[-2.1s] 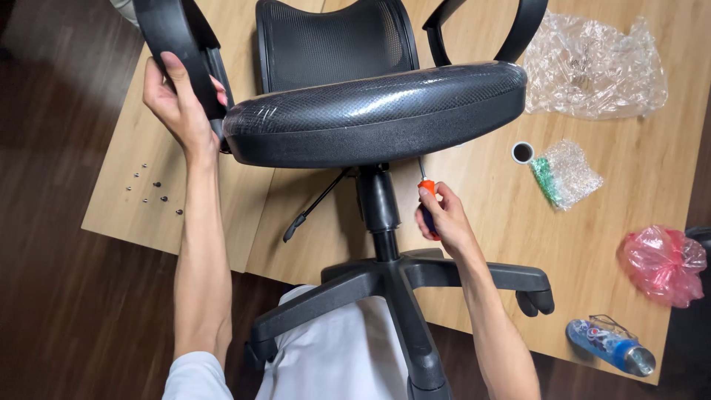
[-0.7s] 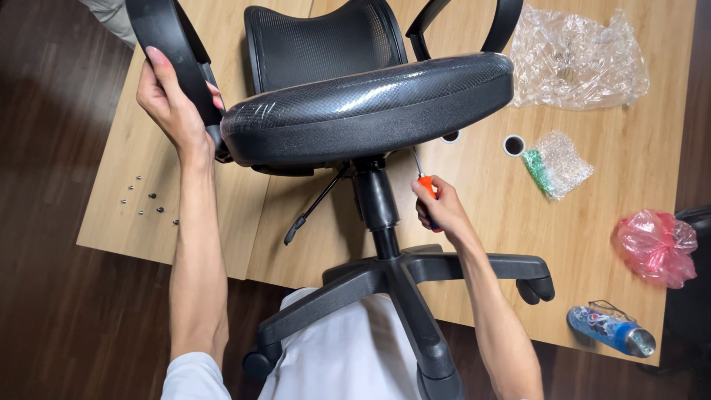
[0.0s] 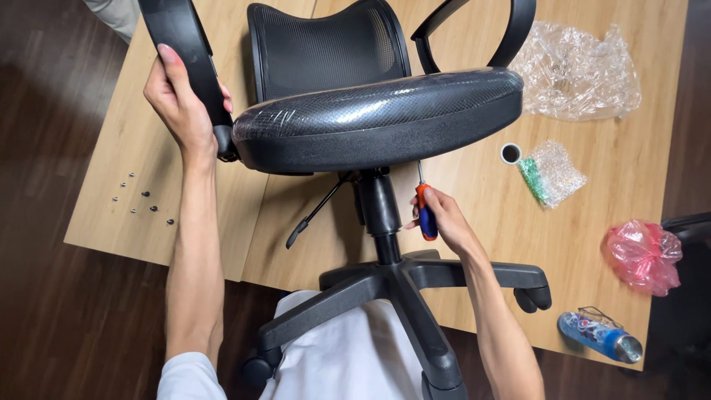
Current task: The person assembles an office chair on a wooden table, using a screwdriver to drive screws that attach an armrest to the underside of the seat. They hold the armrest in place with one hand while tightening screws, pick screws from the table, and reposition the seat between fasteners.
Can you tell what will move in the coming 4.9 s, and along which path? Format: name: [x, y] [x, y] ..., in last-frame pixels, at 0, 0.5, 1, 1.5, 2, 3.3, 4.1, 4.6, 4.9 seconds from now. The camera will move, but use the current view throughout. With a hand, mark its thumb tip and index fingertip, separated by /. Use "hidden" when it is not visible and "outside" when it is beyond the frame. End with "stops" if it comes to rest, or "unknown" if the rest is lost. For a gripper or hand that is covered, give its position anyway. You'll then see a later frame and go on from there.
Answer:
orange and blue screwdriver: [423, 193] [433, 191] [446, 185] [445, 189] [438, 207] [460, 192] [467, 196] [540, 207] [541, 206]
black chair seat with armrests: [375, 122] [374, 122] [363, 131] [345, 140] [366, 128] [348, 83] [363, 99] stops
wheeled chair base with mesh backrest: [386, 241] [386, 241] [386, 241] [386, 241] [386, 241] [386, 241] [403, 228] [419, 188] [416, 163]
left hand: [160, 47]/[198, 72] [163, 53]/[199, 76] [176, 60]/[210, 82] [192, 69]/[225, 87] [220, 34]/[247, 62] [251, 68]/[263, 57] [412, 187]/[416, 166] [401, 193]/[404, 174] [389, 225]/[373, 188]
right hand: [428, 188]/[413, 202] [427, 190]/[435, 193] [435, 188]/[452, 188] [430, 190]/[454, 189] [426, 209]/[442, 211] [443, 194]/[458, 198] [448, 197]/[461, 201] [522, 204]/[520, 202] [528, 201]/[539, 185]

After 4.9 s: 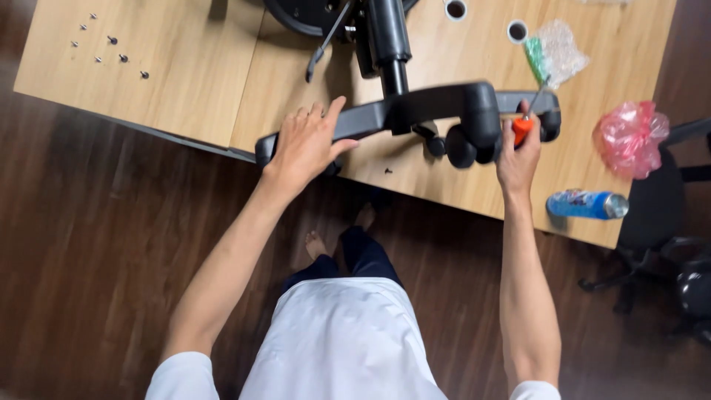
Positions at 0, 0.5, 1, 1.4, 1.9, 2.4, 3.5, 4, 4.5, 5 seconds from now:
orange and blue screwdriver: [522, 127] [518, 102] [482, 148] [393, 210] [378, 227] [273, 186] [333, 78] [334, 108] [373, 135] [358, 139]
black chair seat with armrests: [317, 9] [317, 9] [317, 9] [317, 9] [317, 9] [317, 9] [317, 9] [317, 9] [317, 9] outside
wheeled chair base with mesh backrest: [393, 72] [384, 67] [395, 82] [395, 82] [395, 82] [395, 82] [459, 53] [467, 84] [479, 94] [463, 103]
black screw: [388, 171] [388, 171] [388, 171] [369, 218] [277, 248] [65, 316] hidden outside stops
left hand: [356, 142]/[340, 98] [337, 139]/[335, 102] [352, 151]/[354, 138] [362, 216]/[365, 206] [357, 241]/[356, 235] [163, 233]/[152, 229] [102, 89]/[81, 80] outside outside outside
right hand: [510, 120]/[524, 102] [503, 100]/[526, 72] [470, 142]/[473, 133] [385, 209]/[381, 204] [367, 229]/[366, 232] [252, 186]/[245, 163] [318, 83]/[326, 90] [320, 114]/[335, 111] [357, 144]/[371, 140] [348, 142]/[361, 138]

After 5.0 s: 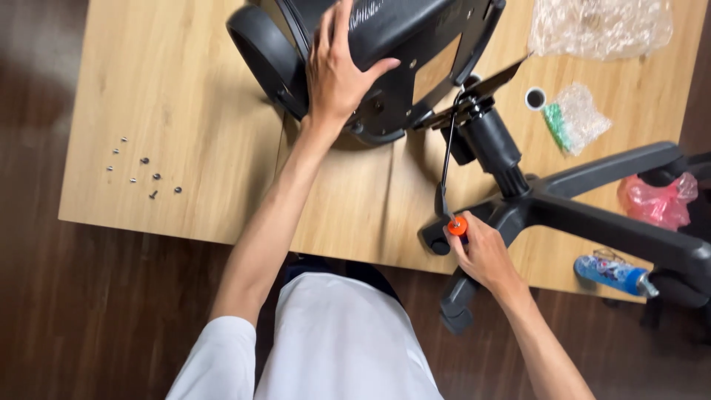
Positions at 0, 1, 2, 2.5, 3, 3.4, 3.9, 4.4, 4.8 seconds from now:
orange and blue screwdriver: [457, 226] [501, 130] [529, 143] [550, 143] [570, 135] [618, 126] [564, 37] [400, 37] [401, 47]
black chair seat with armrests: [405, 50] hidden hidden hidden hidden [244, 67] [255, 49] [255, 32] [268, 36]
wheeled chair base with mesh backrest: [509, 178] [524, 213] [534, 209] [547, 213] [558, 216] [576, 217] [586, 167] stops
right hand: [449, 228]/[458, 224] [495, 143]/[514, 95] [519, 151]/[521, 127] [538, 154]/[535, 137] [558, 145]/[558, 127] [602, 132]/[607, 117] [548, 55]/[553, 33] [384, 25]/[393, 19] [383, 42]/[385, 41]

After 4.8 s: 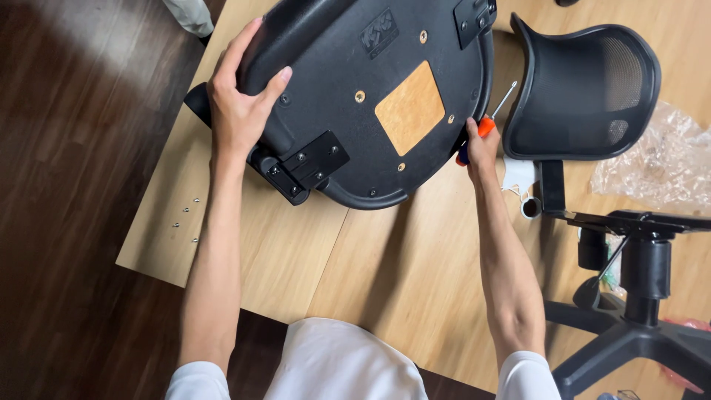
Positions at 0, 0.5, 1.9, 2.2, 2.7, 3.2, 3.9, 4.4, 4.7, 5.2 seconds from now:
orange and blue screwdriver: [485, 127] [494, 174] [461, 288] [493, 288] [511, 280] [514, 275] [516, 270] [514, 268] [518, 261] [516, 250]
black chair seat with armrests: [372, 98] [399, 112] [391, 199] [395, 188] [394, 174] [400, 173] [398, 177] [399, 173] [402, 165] [410, 168]
black screw: hidden hidden hidden [518, 263] [518, 263] [516, 251] [510, 246] [512, 247] [512, 237] hidden
left hand: [288, 72]/[256, 19] [344, 60]/[310, 17] [571, 183]/[593, 135] [558, 171]/[588, 124] [569, 166]/[607, 119] [579, 171]/[614, 125] [577, 176]/[614, 132] [577, 172]/[609, 128] [581, 172]/[623, 127] [582, 170]/[614, 146]
right hand: [470, 118]/[470, 116] [481, 161]/[483, 157] [452, 278]/[458, 276] [482, 294]/[492, 280] [507, 293]/[514, 280] [512, 286]/[516, 277] [530, 278]/[502, 272] [518, 274]/[528, 277] [505, 277]/[517, 272] [505, 261]/[530, 263]

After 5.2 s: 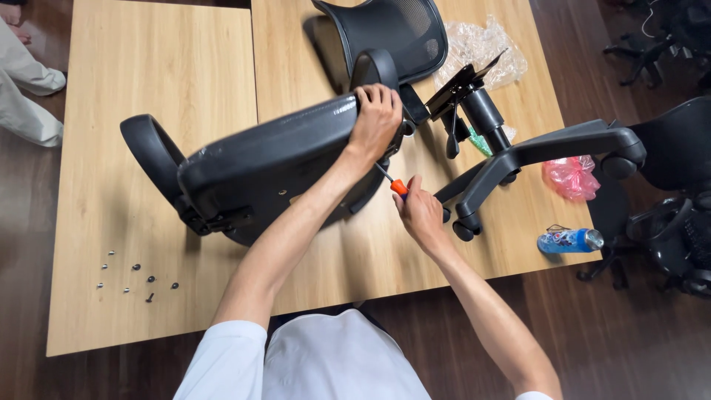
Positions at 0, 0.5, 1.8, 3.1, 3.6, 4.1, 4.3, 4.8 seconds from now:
orange and blue screwdriver: [398, 187] [390, 193] [389, 186] [384, 193] stops
left hand: [386, 110]/[386, 86] [383, 113]/[390, 91] [376, 119]/[386, 95] [374, 118]/[385, 96] [370, 122]/[384, 96] [369, 117]/[382, 93] [371, 119]/[383, 94] [355, 173]/[357, 172]
right hand: [396, 198]/[412, 190] [390, 203]/[399, 197] [387, 191]/[397, 190] [382, 197]/[392, 199] stops

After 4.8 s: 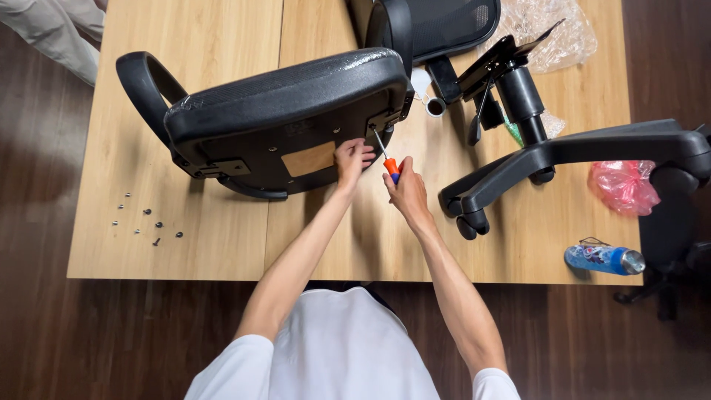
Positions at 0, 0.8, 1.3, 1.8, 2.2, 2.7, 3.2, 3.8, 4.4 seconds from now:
orange and blue screwdriver: [391, 166] [391, 167] [390, 165] [380, 177] [382, 166] [385, 163] [381, 166] [325, 217] [264, 258]
black screw: [372, 127] [371, 128] [369, 128] [365, 124] [364, 125] [365, 126] [363, 126] [297, 181] [194, 264]
left hand: [365, 140]/[368, 139] [367, 133]/[375, 136] [366, 132]/[373, 134] [363, 128]/[369, 127] [362, 128]/[369, 131] [361, 128]/[368, 130] [360, 128]/[373, 129] [288, 186]/[296, 183] [186, 269]/[189, 265]
right hand: [386, 173]/[401, 174] [384, 175]/[401, 174] [384, 171]/[398, 173] [373, 183]/[387, 181] [376, 171]/[389, 172] [376, 169]/[392, 168] [372, 172]/[388, 172] [323, 221]/[331, 228] [262, 266]/[277, 266]

